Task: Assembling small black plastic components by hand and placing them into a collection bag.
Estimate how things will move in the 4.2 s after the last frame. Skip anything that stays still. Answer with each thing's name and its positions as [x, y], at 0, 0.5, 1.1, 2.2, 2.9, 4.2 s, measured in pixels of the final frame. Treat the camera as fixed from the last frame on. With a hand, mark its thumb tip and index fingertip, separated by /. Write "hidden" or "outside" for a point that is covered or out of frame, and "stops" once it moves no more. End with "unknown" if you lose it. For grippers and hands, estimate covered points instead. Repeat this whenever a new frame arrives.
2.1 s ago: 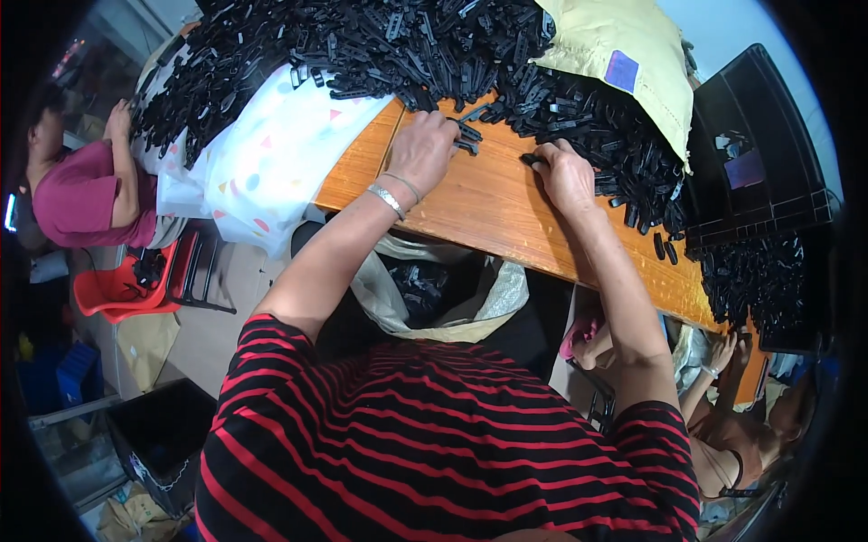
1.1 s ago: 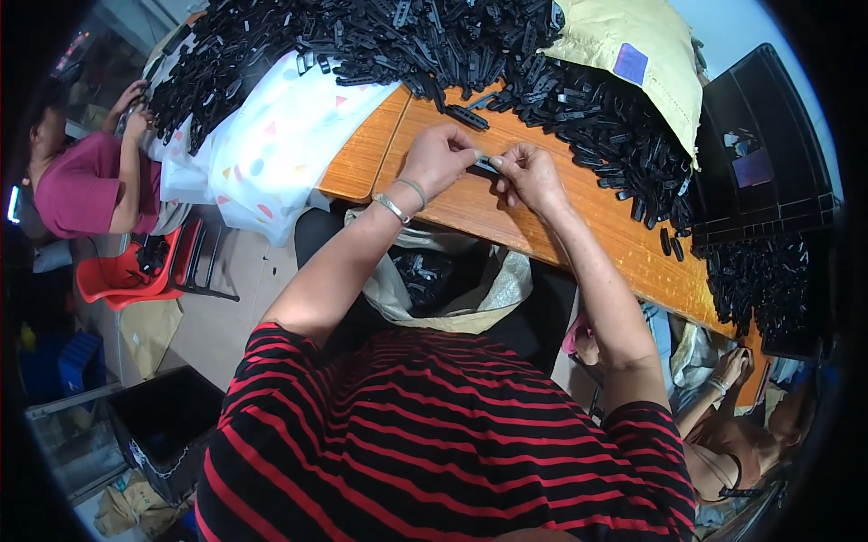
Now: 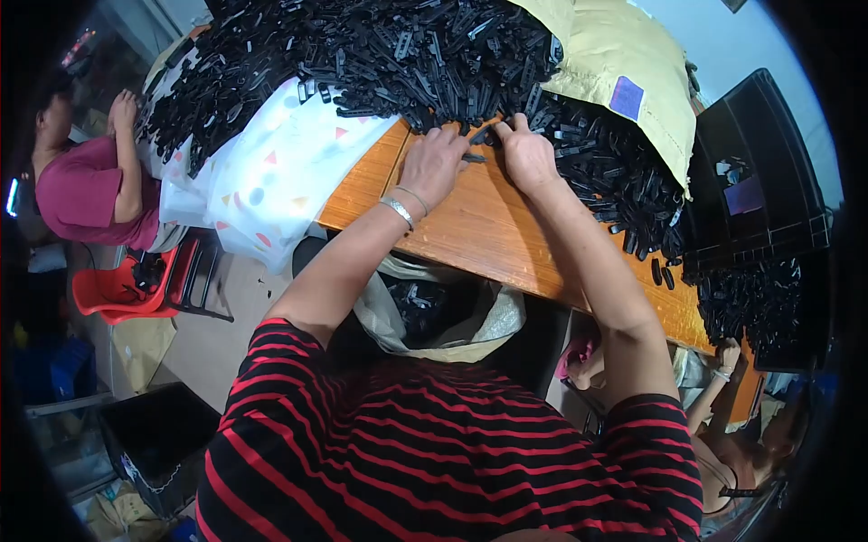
long black plastic clip part: [471, 157] [464, 157] [459, 157] [442, 182] [465, 208] hidden
short black plastic clip part: hidden [494, 171] [499, 172] [461, 210] [464, 212] hidden
short black plastic clip part: hidden hidden hidden [497, 175] [497, 175] [470, 216]
left hand: [462, 163]/[465, 151] [454, 167]/[448, 158] [453, 167]/[447, 159] [441, 188]/[436, 172] [455, 196]/[444, 197] [451, 172]/[443, 159]
right hand: [510, 142]/[497, 128] [512, 160]/[508, 149] [503, 188]/[514, 169] [477, 200]/[482, 192] [475, 199]/[483, 206] [476, 213]/[477, 196]

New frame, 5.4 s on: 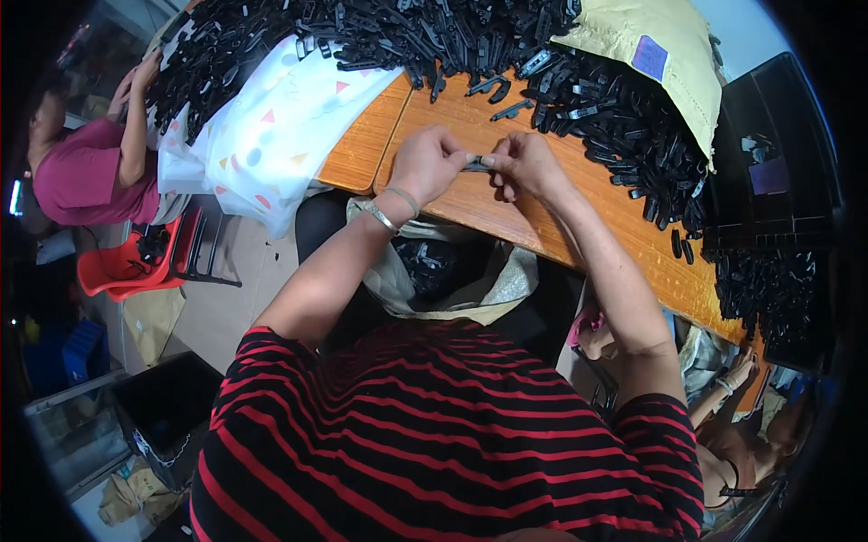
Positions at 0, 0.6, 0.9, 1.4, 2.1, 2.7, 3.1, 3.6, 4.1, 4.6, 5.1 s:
long black plastic clip part: [510, 110] [507, 114] [509, 121] [521, 151] [477, 143] [468, 147] hidden hidden hidden hidden hidden
short black plastic clip part: [500, 92] [501, 90] [496, 101] [487, 120] [475, 147] [467, 152] hidden hidden hidden hidden hidden
short black plastic clip part: hidden hidden hidden hidden hidden hidden hidden [517, 121] [510, 116] [516, 115] [464, 171]
long black plastic clip part: hidden hidden hidden hidden hidden hidden hidden hidden [445, 124] [441, 129] [418, 114]
left hand: [469, 153]/[452, 152] [498, 104]/[491, 97] [506, 92]/[502, 85] [480, 127]/[483, 124] [464, 132]/[462, 124] [457, 140]/[446, 139] [437, 176]/[434, 165] [431, 93]/[435, 71] [442, 137]/[453, 114] [432, 127]/[440, 116] [424, 125]/[426, 106]
right hand: [484, 155]/[499, 162] [512, 122]/[522, 123] [505, 125]/[518, 125] [531, 167]/[537, 150] [487, 140]/[489, 143] [473, 148]/[494, 149] [509, 190]/[526, 185] [546, 126]/[537, 96] [515, 125]/[524, 114] [519, 125]/[533, 120] [482, 166]/[481, 158]

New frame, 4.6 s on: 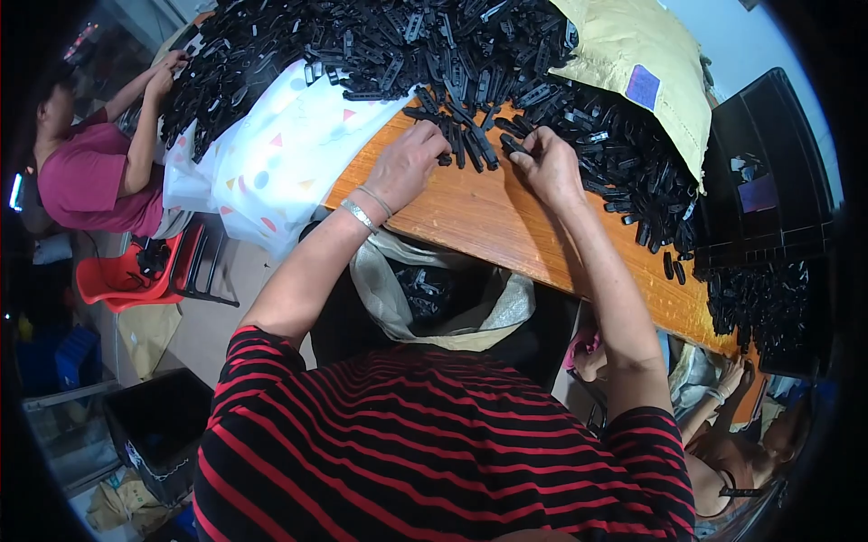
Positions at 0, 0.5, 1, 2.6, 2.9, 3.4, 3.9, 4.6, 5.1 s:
short black plastic clip part: [514, 145] [464, 200] [476, 196] hidden hidden hidden hidden hidden hidden
long black plastic clip part: [442, 159] [421, 144] [476, 189] hidden hidden hidden hidden hidden hidden
short black plastic clip part: hidden [517, 152] [517, 152] [495, 184] [481, 232] [458, 203] [468, 204] [466, 209] hidden
long black plastic clip part: hidden [445, 136] [445, 136] [446, 152] [450, 160] [456, 180] [471, 198] [467, 206] hidden
left hand: [433, 156]/[442, 146] [426, 154]/[429, 136] [465, 179]/[462, 172] [440, 144]/[446, 137] [440, 156]/[443, 143] [452, 187]/[447, 168] [466, 188]/[456, 186] [458, 198]/[442, 196] [453, 147]/[458, 136]
right hand: [517, 155]/[531, 150] [481, 195]/[481, 187] [492, 186]/[491, 189] [499, 190]/[509, 176] [501, 219]/[486, 202] [479, 197]/[485, 178] [483, 192]/[488, 199] [473, 203]/[491, 212] [533, 152]/[540, 142]

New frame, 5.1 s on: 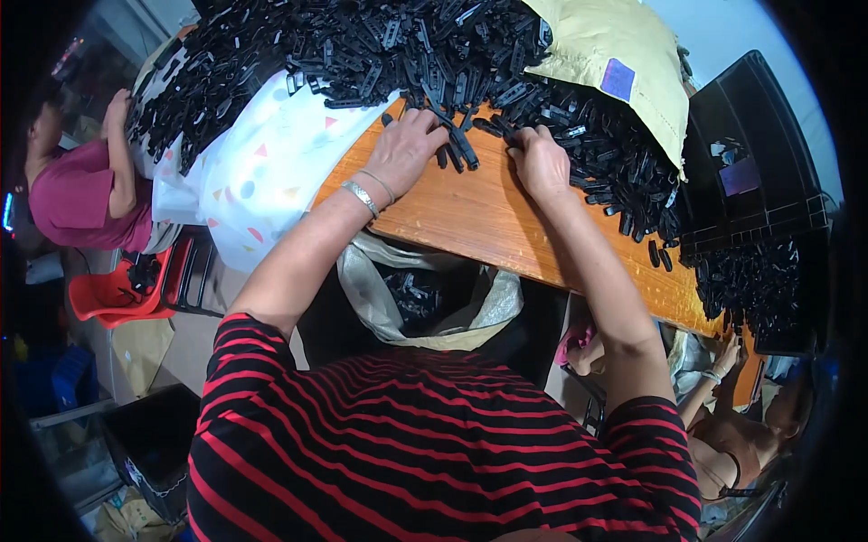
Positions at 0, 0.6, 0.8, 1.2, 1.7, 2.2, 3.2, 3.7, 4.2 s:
short black plastic clip part: [513, 140] [456, 190] [450, 193] [467, 190] [455, 200] hidden hidden hidden hidden
long black plastic clip part: [441, 150] [442, 164] [445, 170] [467, 185] [456, 194] hidden hidden hidden hidden
long black plastic clip part: [388, 122] [388, 122] [388, 122] [388, 122] [388, 122] [388, 122] [445, 175] [441, 181] [460, 199]
short black plastic clip part: hidden hidden hidden hidden hidden hidden [489, 176] [486, 182] [471, 206]
left hand: [434, 149]/[439, 138] [434, 173]/[432, 155] [442, 180]/[436, 163] [458, 184]/[451, 175] [447, 184]/[434, 182] [413, 206]/[406, 195] [438, 187]/[441, 173] [441, 186]/[440, 178] [452, 179]/[453, 178]
right hand: [513, 150]/[520, 140] [469, 197]/[474, 189] [469, 195]/[472, 187] [476, 176]/[478, 182] [466, 188]/[473, 194] [532, 223]/[537, 216] [508, 176]/[512, 166] [486, 176]/[491, 168] [484, 199]/[484, 183]

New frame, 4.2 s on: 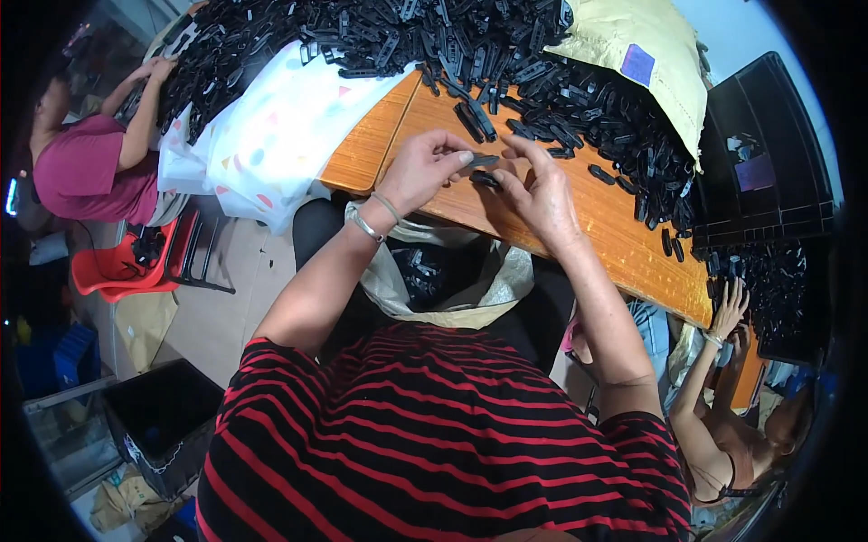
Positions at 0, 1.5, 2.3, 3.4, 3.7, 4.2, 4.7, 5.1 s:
long black plastic clip part: [481, 161] [508, 164] [486, 171] hidden hidden hidden hidden hidden
long black plastic clip part: [469, 123] [469, 123] [469, 123] [472, 129] [471, 131] [479, 156] stops
short black plastic clip part: hidden [525, 144] [525, 144] [523, 141] [513, 154] [497, 180] [477, 188] [487, 167]
left hand: [467, 152]/[468, 151] [480, 188]/[477, 180] [472, 162]/[464, 159] [461, 130]/[468, 119] [460, 132]/[459, 125] [472, 157]/[467, 149] stops
right hand: [499, 173]/[499, 157] [526, 168]/[528, 178] [497, 167]/[506, 178] [528, 155]/[533, 138] [517, 163]/[517, 147] [502, 172]/[501, 168] [482, 192]/[494, 185] [495, 172]/[499, 162]

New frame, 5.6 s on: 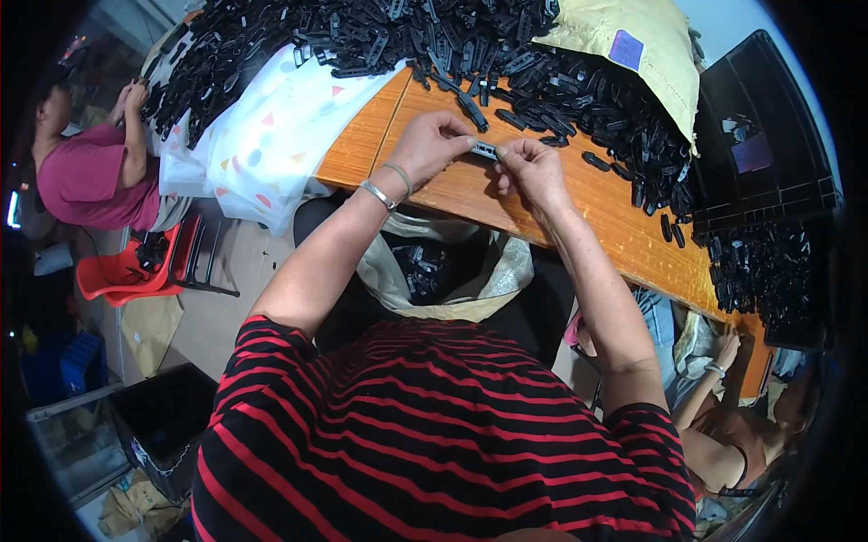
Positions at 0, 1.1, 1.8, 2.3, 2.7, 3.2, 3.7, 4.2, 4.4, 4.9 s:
long black plastic clip part: [472, 111] [472, 111] [465, 120] [455, 126] [465, 128] [486, 148] [485, 152] hidden hidden hidden
short black plastic clip part: [553, 141] [550, 142] [515, 157] [472, 156] [485, 157] [484, 156] [484, 158] hidden hidden hidden
short black plastic clip part: [510, 119] [510, 119] [510, 119] [510, 119] [510, 119] [510, 119] [510, 119] [510, 119] [507, 117] [478, 147]
long black plastic clip part: hidden hidden hidden hidden hidden [447, 86] [447, 86] [447, 86] [453, 93] [448, 104]
left hand: [472, 141]/[466, 138] [460, 137]/[461, 127] [459, 126]/[460, 113] [452, 130]/[453, 125] [462, 135]/[466, 129] [475, 142]/[471, 138] [471, 145]/[463, 145] [456, 164]/[455, 157] [445, 97]/[453, 84] [452, 115]/[445, 98]
right hand: [499, 146]/[497, 153] [538, 159]/[545, 155] [519, 169]/[520, 154] [487, 160]/[471, 157] [500, 134]/[493, 125] [498, 144]/[502, 150] [495, 147]/[501, 153] [483, 203]/[495, 209] [514, 124]/[521, 119] [479, 160]/[492, 146]

